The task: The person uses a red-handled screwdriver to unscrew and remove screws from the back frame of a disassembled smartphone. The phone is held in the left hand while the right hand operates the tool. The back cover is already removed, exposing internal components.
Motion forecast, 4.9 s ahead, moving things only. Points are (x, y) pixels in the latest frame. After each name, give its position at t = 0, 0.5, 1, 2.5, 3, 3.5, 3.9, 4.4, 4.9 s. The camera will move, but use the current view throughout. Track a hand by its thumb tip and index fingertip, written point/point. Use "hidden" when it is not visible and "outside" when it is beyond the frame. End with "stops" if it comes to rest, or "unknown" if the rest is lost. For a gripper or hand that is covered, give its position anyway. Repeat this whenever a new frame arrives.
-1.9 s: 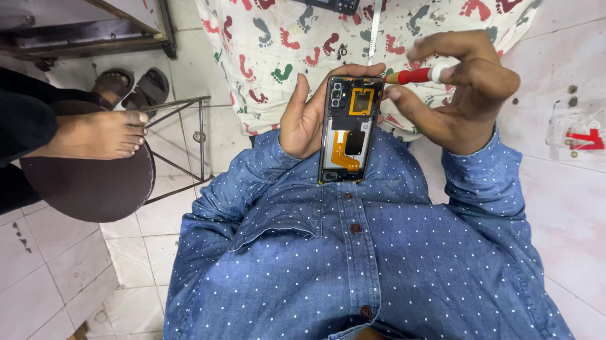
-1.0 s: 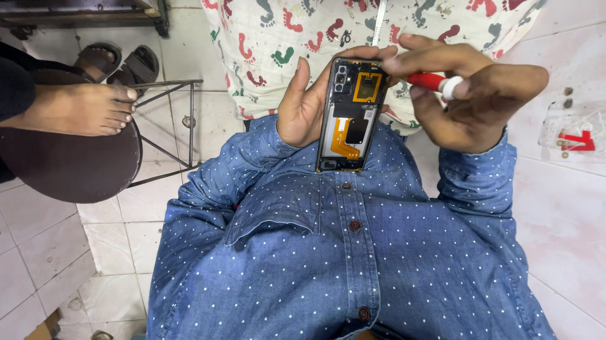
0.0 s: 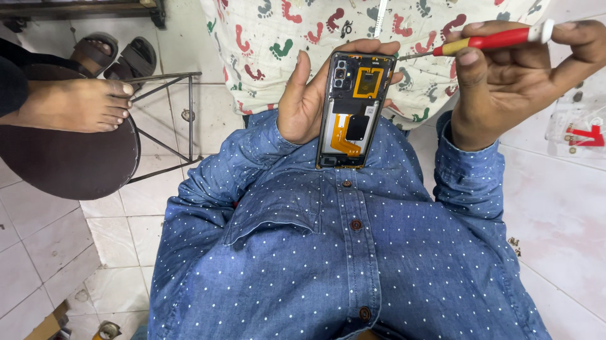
smartphone with exposed internals: (355, 110) (355, 110) (353, 114) (344, 115) (343, 116) (350, 116) stops
red-handled screwdriver: (473, 43) (456, 66) (438, 82) (426, 89) (430, 88) (431, 73) (437, 58) (430, 57) (426, 56)
right hand: (471, 53)/(570, 32) (442, 62)/(523, 72) (411, 90)/(473, 96) (415, 94)/(479, 90) (423, 86)/(481, 80) (417, 73)/(485, 59) (428, 69)/(485, 48) (426, 57)/(475, 36) (424, 50)/(474, 27)

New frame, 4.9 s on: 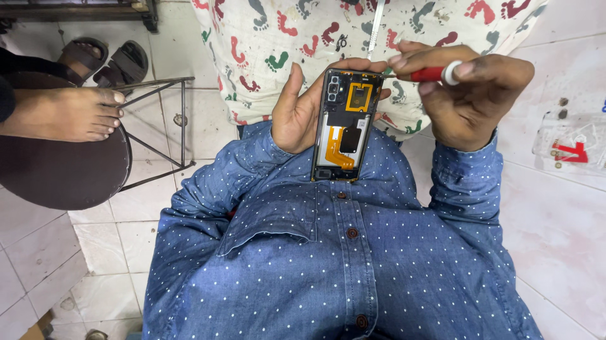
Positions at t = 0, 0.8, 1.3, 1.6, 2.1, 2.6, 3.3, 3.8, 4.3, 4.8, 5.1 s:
smartphone with exposed internals: (347, 126) (347, 129) (341, 135) (339, 136) (334, 133) (336, 133) (334, 125) (325, 112) (327, 114) (343, 94) (318, 86)
red-handled screwdriver: (421, 75) (413, 60) (396, 60) (391, 57) (385, 55) (384, 56) (412, 40) (386, 106) (396, 88) (459, 138) (339, 140)
left hand: (290, 63)/(364, 66) (291, 85)/(363, 74) (304, 125)/(365, 86) (306, 129)/(363, 87) (302, 111)/(358, 82) (303, 106)/(356, 83) (286, 82)/(349, 70) (269, 72)/(325, 62) (272, 71)/(329, 59) (307, 69)/(361, 75) (275, 60)/(337, 56)
right hand: (419, 68)/(467, 50) (395, 90)/(400, 80) (378, 88)/(396, 81) (373, 91)/(393, 75) (375, 86)/(390, 75) (378, 81)/(391, 72) (415, 70)/(420, 65) (385, 119)/(387, 84) (396, 98)/(422, 63) (445, 139)/(548, 116) (336, 145)/(381, 128)

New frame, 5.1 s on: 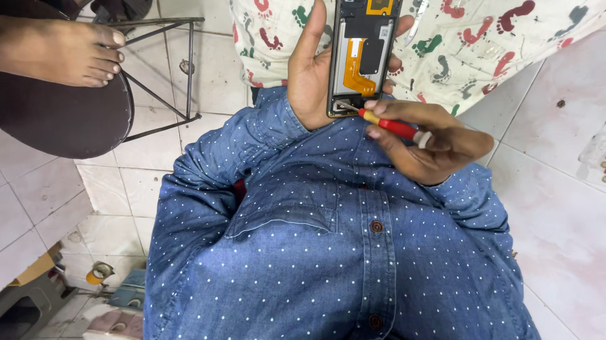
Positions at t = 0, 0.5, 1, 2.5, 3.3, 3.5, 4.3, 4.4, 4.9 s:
smartphone with exposed internals: (362, 47) (356, 48) (358, 47) (363, 36) (365, 34) (365, 34) (357, 31) stops
red-handled screwdriver: (383, 123) (376, 125) (365, 113) (361, 93) (361, 85) (361, 85) (374, 90) (381, 91) (381, 79)
left hand: (314, 6)/(394, 10) (314, 9)/(383, 18) (313, 9)/(383, 23) (311, 2)/(391, 2) (314, 9)/(387, 11) (314, 2)/(389, 3) stops
right hand: (375, 126)/(444, 118) (354, 131)/(398, 117) (364, 113)/(365, 96) (358, 109)/(392, 95) (358, 103)/(390, 82) (365, 101)/(395, 78) (383, 96)/(427, 74) (390, 98)/(437, 77) (383, 89)/(432, 59)

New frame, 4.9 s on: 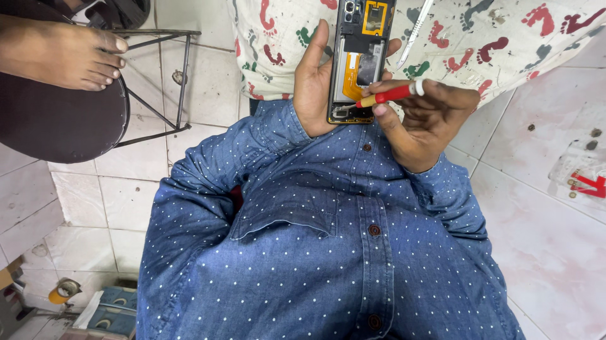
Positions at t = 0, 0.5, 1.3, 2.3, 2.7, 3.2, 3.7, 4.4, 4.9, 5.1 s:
red-handled screwdriver: (381, 98) (367, 124) (354, 118) (352, 124) (357, 120) (357, 123) (355, 119) (357, 106) (360, 107) (383, 86)
left hand: (318, 27)/(385, 35) (316, 26)/(381, 30) (314, 24)/(372, 26) (318, 21)/(386, 26) (320, 21)/(388, 27) (319, 22)/(386, 27) (320, 19)/(389, 29) (317, 29)/(377, 34) (318, 18)/(385, 35) (318, 21)/(383, 27)
right hand: (382, 107)/(427, 83) (357, 135)/(409, 115) (344, 141)/(374, 116) (350, 135)/(373, 121) (360, 131)/(374, 119) (357, 131)/(376, 115) (352, 130)/(367, 111) (355, 121)/(377, 98) (370, 114)/(396, 92) (388, 93)/(428, 62)

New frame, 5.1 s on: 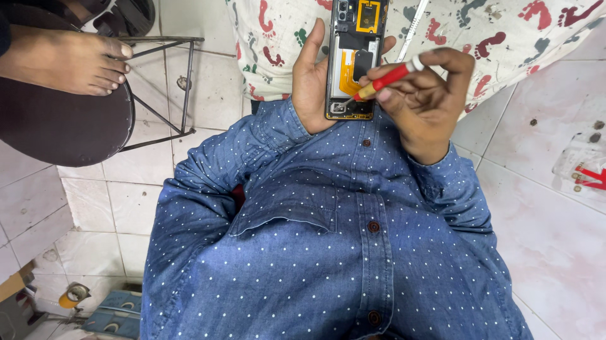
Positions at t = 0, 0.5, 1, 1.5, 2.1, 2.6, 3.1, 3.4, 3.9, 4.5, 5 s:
red-handled screwdriver: (379, 84) (366, 81) (369, 81) (390, 100) (385, 112) (361, 141) (373, 131) (377, 137) (374, 131) (369, 123) (373, 129)
left hand: (314, 23)/(379, 26) (314, 23)/(383, 41) (319, 31)/(379, 47) (318, 23)/(387, 27) (317, 26)/(386, 29) (322, 27)/(377, 29) (321, 25)/(378, 27) (324, 27)/(383, 31) (323, 30)/(378, 30) (322, 29)/(373, 31) (324, 27)/(379, 29)
right hand: (384, 90)/(423, 59) (369, 85)/(400, 50) (363, 83)/(397, 55) (392, 99)/(441, 80) (376, 118)/(427, 108) (366, 148)/(385, 147) (364, 133)/(398, 135) (367, 140)/(402, 138) (366, 130)/(405, 125) (366, 131)/(406, 119) (365, 138)/(408, 121)

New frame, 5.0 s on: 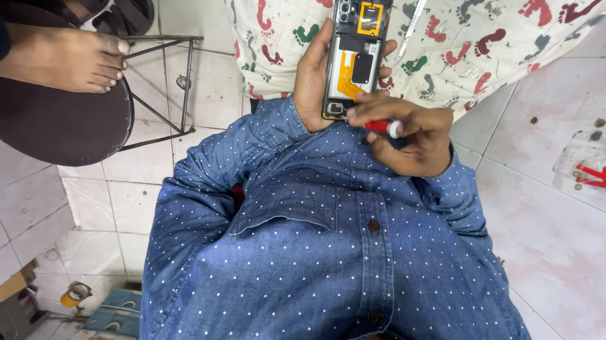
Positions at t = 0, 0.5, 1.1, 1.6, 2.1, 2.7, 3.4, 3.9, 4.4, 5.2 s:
red-handled screwdriver: (373, 125) (393, 89) (382, 91) (381, 92) (386, 92) (413, 97) (370, 123) (376, 116) (369, 120) (376, 111)
left hand: (323, 23)/(378, 24) (322, 20)/(381, 16) (321, 25)/(377, 21) (317, 24)/(375, 21) (314, 24)/(374, 21) (313, 23)/(373, 21) (310, 24)/(367, 15) (315, 25)/(371, 19) stops
right hand: (366, 134)/(409, 116) (394, 88)/(437, 69) (381, 78)/(419, 66) (386, 77)/(426, 70) (389, 74)/(424, 69) (408, 88)/(464, 87) (371, 138)/(404, 147) (364, 130)/(402, 123) (362, 139)/(391, 137) (372, 127)/(402, 134)

